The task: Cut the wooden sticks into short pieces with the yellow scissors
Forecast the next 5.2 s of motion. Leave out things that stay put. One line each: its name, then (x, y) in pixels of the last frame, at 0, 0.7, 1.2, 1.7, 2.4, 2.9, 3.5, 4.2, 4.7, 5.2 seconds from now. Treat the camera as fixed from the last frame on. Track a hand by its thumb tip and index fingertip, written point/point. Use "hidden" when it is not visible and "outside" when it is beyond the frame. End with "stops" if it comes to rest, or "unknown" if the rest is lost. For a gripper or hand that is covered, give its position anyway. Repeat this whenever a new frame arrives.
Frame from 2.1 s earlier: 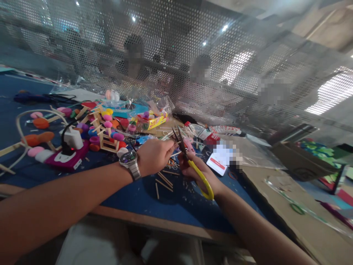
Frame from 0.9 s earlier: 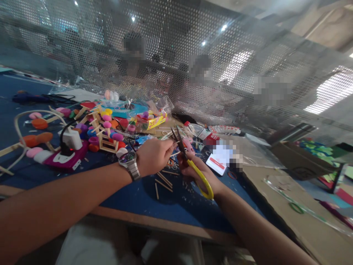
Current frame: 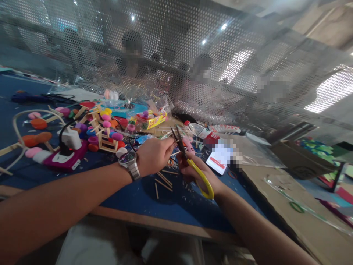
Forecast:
short wooden stick piece: (174, 143) (174, 142) (174, 141) (175, 140) (174, 142) (175, 142) (175, 142) (172, 154) (177, 141) (177, 143)
left hand: (175, 145)/(171, 150) (175, 145)/(170, 152) (173, 145)/(170, 146) (173, 146)/(169, 148) (176, 145)/(170, 150) (177, 144)/(170, 153) (176, 142)/(166, 155) (176, 146)/(174, 157) (178, 141)/(177, 152) (178, 144)/(176, 154)
right hand: (180, 171)/(180, 163) (179, 170)/(181, 167) (179, 169)/(181, 164) (181, 171)/(181, 164) (179, 170)/(180, 163) (181, 170)/(181, 165) (181, 168)/(183, 163) (183, 169)/(189, 163) (176, 164)/(182, 157) (174, 166)/(178, 160)

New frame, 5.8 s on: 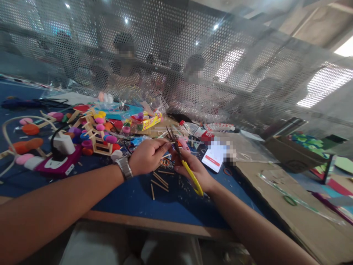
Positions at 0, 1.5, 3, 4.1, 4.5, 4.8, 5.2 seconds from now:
yellow-handled scissors: (181, 158) (185, 156) (182, 156) (190, 152) (188, 156) (186, 157) (188, 160)
short wooden stick piece: (170, 144) (170, 142) (163, 146) (170, 152) (171, 153) stops
left hand: (171, 144)/(171, 154) (169, 144)/(170, 153) (167, 140)/(162, 146) (181, 151)/(175, 155) (183, 151)/(179, 153) (184, 153)/(183, 150) (182, 151)/(176, 156)
right hand: (172, 169)/(173, 161) (177, 163)/(179, 161) (179, 164)/(179, 160) (171, 165)/(184, 151) (166, 171)/(179, 151) (165, 170)/(179, 153) (168, 166)/(185, 157)

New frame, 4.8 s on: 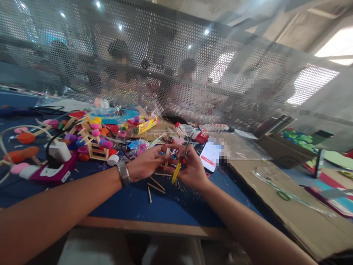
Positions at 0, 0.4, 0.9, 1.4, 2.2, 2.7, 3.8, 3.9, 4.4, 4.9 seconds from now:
yellow-handled scissors: (181, 160) (183, 162) (183, 161) (182, 161) (190, 153) (194, 151) (179, 160) stops
short wooden stick piece: (167, 156) (168, 156) (168, 157) (168, 158) (167, 155) hidden (160, 146) stops
left hand: (178, 156)/(178, 152) (177, 154)/(172, 159) (174, 159)/(168, 159) (174, 160)/(168, 160) (173, 160)/(167, 162) (167, 172)/(166, 174) (167, 145)/(165, 150) stops
right hand: (162, 173)/(174, 155) (164, 169)/(180, 160) (164, 171)/(179, 159) (163, 171)/(175, 156) (176, 167)/(184, 154) (185, 158)/(186, 150) (180, 169)/(164, 159) (179, 168)/(164, 158) (177, 167)/(164, 159) (166, 166)/(164, 158)

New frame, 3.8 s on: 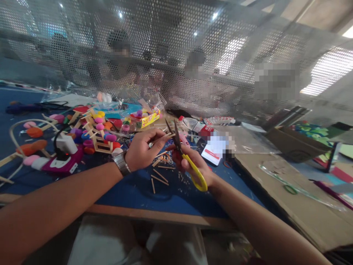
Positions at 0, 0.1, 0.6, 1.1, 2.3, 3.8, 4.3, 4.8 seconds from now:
short wooden stick piece: (163, 138) (163, 138) (161, 139) (162, 138) (161, 136) (168, 146) (170, 148) (174, 149)
left hand: (169, 138)/(168, 142) (169, 138)/(168, 142) (167, 139)/(167, 142) (167, 138)/(167, 141) (169, 136)/(169, 145) (178, 143)/(173, 147) (183, 149)/(176, 151) (182, 150)/(178, 152)
right hand: (182, 161)/(166, 151) (182, 160)/(167, 151) (180, 159)/(167, 151) (168, 158)/(167, 151) (167, 157)/(170, 157) (166, 167)/(171, 134) (164, 165)/(169, 139) (166, 165)/(172, 139)

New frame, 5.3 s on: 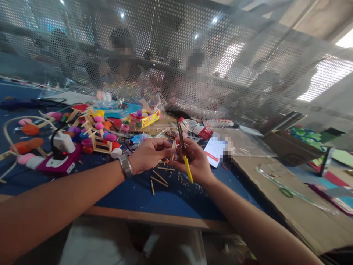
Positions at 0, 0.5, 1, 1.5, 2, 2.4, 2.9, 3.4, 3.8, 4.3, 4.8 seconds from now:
yellow-handled scissors: (184, 154) (183, 157) (179, 156) (195, 142) (195, 141) (198, 140) (199, 139) (191, 140) (196, 140) (201, 136) (189, 140)
short wooden stick piece: (173, 151) (173, 153) (170, 153) (165, 156) (161, 159) (157, 161) stops
long wooden stick: (172, 149) (172, 149) (172, 149) (172, 149) (172, 149) (168, 150) (169, 137) (165, 115) (186, 141) (183, 154) (182, 162)
left hand: (180, 151)/(174, 152) (181, 155)/(175, 157) (177, 154)/(171, 155) (166, 172)/(165, 176) (165, 171)/(167, 170) (159, 157)/(153, 156) (159, 145)/(155, 147) (160, 130)/(157, 134) (174, 155)/(168, 158) (165, 170)/(161, 167) (165, 158)/(164, 160)
right hand: (167, 166)/(175, 141) (168, 170)/(174, 145) (170, 169)/(175, 146) (191, 142)/(183, 137) (189, 143)/(182, 137) (197, 139)/(185, 135) (197, 138)/(187, 134) (180, 142)/(180, 138) (178, 146)/(186, 142) (186, 135)/(191, 137) (175, 143)/(179, 140)

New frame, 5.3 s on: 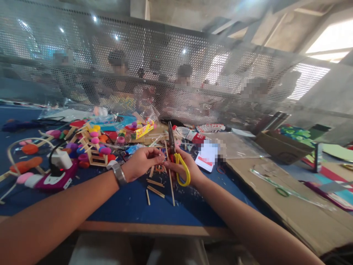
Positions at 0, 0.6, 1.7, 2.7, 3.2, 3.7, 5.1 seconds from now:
yellow-handled scissors: (173, 152) (186, 146) (178, 152) (182, 149) (170, 146) (177, 145) (184, 149)
long wooden stick: (170, 173) (172, 164) (168, 160) (168, 136) (157, 126) (152, 123) (181, 152)
short wooden stick piece: (163, 158) (164, 179) (164, 176) (164, 157) (159, 148) (156, 144) (168, 163)
left hand: (168, 159)/(164, 160) (173, 175)/(167, 168) (171, 171)/(168, 156) (172, 166)/(162, 167) (167, 154)/(160, 157) (163, 148)/(158, 151) (172, 169)/(166, 173)
right hand: (160, 165)/(167, 157) (172, 149)/(177, 145) (163, 163)/(169, 153) (182, 149)/(171, 146) (168, 157)/(170, 145) (173, 153)/(171, 144) (168, 160)/(176, 152)

